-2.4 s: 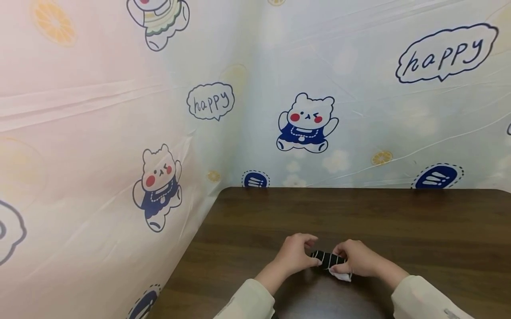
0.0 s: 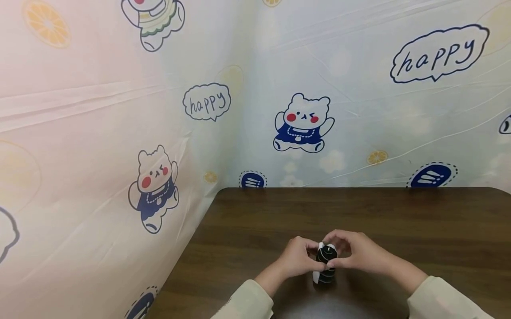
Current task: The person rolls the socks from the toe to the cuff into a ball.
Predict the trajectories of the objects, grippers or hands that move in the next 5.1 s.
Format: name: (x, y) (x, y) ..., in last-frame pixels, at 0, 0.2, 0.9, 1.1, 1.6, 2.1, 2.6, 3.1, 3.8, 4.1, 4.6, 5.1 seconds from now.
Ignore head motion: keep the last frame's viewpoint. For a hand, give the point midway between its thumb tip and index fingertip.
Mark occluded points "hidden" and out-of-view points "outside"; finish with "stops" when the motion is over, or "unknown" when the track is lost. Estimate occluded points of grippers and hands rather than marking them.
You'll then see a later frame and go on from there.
black and white rolled socks: (325, 263) (324, 264) (325, 247) (323, 242) (326, 241) (324, 239) (321, 241) (320, 243) (318, 246) (318, 248) (324, 252) (324, 251)
left hand: (319, 262) (319, 263) (319, 245) (316, 244) (317, 243) (313, 237) (317, 244) (316, 242) (318, 244) (315, 249) (320, 253) (318, 247)
right hand: (319, 254) (319, 257) (321, 240) (322, 236) (322, 236) (319, 234) (324, 237) (324, 236) (322, 238) (320, 242) (324, 244) (326, 241)

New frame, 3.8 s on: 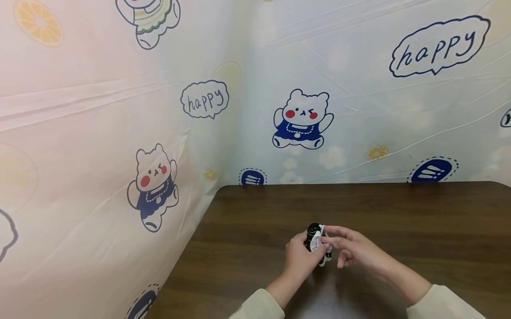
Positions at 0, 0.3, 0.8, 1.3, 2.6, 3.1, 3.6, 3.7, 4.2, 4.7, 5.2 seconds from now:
black and white rolled socks: (318, 243) (317, 245) (324, 249) (323, 248) (331, 257) (333, 266) (333, 262) (333, 262) (332, 251) (333, 247) (334, 245)
left hand: (318, 241) (315, 246) (320, 250) (317, 244) (321, 254) (322, 266) (322, 259) (322, 259) (318, 240) (315, 238) (321, 242)
right hand: (321, 235) (319, 238) (323, 241) (325, 238) (327, 238) (327, 243) (328, 240) (330, 240) (335, 239) (333, 235) (334, 234)

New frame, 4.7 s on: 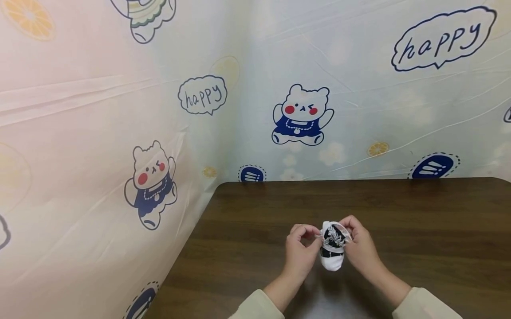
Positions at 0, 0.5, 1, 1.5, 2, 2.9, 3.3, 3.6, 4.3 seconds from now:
black and white rolled socks: (333, 245) (334, 243) (333, 250) (334, 255) (332, 251) (330, 241) (331, 237) (332, 235) (336, 244)
left hand: (315, 236) (321, 240) (326, 243) (326, 247) (322, 243) (315, 235) (314, 233) (313, 232) (316, 237)
right hand: (333, 233) (334, 232) (325, 234) (328, 240) (331, 248) (335, 247) (338, 246) (344, 241) (346, 249)

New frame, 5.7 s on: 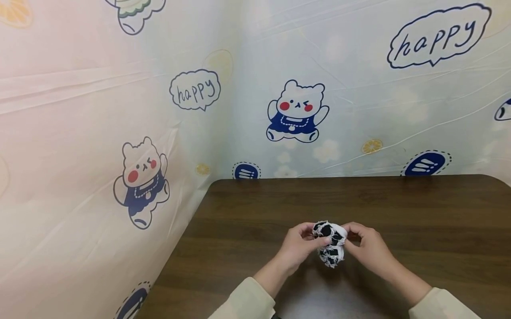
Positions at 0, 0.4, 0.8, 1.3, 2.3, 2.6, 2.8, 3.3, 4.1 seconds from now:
black and white rolled socks: (331, 243) (329, 244) (327, 243) (328, 243) (330, 225) (330, 221) (329, 220) (329, 227) (330, 234)
left hand: (318, 234) (320, 230) (315, 227) (315, 226) (316, 225) (317, 222) (317, 221) (317, 227) (318, 234)
right hand: (332, 239) (334, 239) (332, 241) (334, 241) (330, 231) (329, 226) (329, 224) (328, 228) (328, 236)

